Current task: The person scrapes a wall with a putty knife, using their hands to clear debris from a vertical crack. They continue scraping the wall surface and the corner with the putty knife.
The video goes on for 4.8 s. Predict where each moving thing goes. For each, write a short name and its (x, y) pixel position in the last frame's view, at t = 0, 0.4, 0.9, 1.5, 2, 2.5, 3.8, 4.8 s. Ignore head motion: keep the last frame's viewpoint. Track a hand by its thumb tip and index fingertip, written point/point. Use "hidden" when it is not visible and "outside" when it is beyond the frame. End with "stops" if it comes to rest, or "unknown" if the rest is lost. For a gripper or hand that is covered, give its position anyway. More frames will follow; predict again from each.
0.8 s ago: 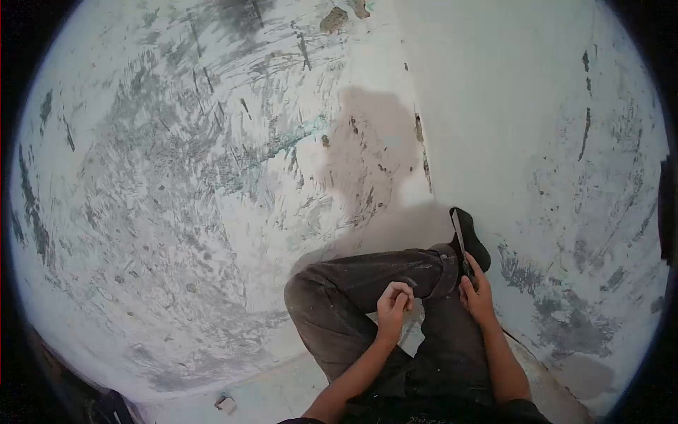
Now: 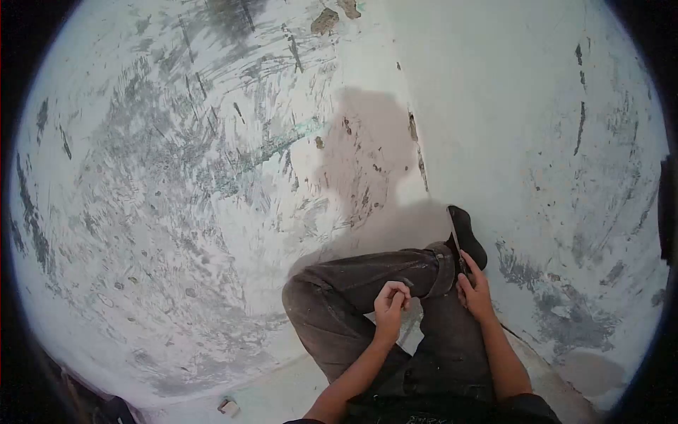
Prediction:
metal putty knife: (458, 244) (458, 245) (457, 247) (453, 241) (354, 111) (342, 96) (340, 88) (338, 83)
right hand: (461, 274)/(462, 252) (460, 274)/(463, 252) (460, 276)/(461, 254) (457, 267)/(460, 245) (378, 143)/(366, 116) (363, 126)/(354, 104) (354, 120)/(351, 100) (350, 112)/(345, 94)

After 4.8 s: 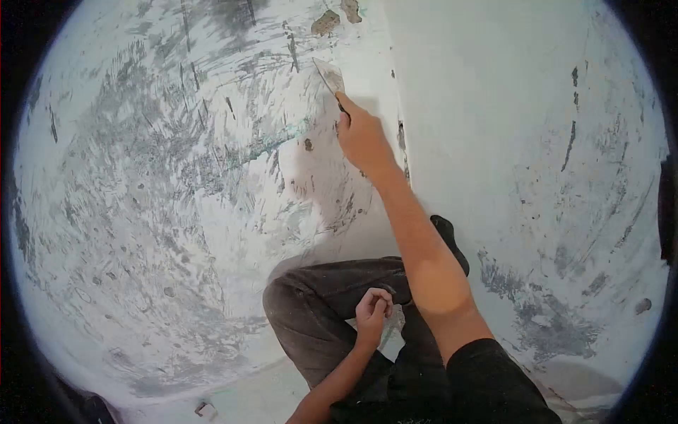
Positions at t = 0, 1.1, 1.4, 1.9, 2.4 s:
metal putty knife: (335, 86) (342, 93) (338, 99) (338, 91) (337, 79)
right hand: (345, 116)/(341, 97) (360, 119)/(351, 100) (352, 129)/(346, 109) (351, 123)/(346, 103) (347, 105)/(341, 87)

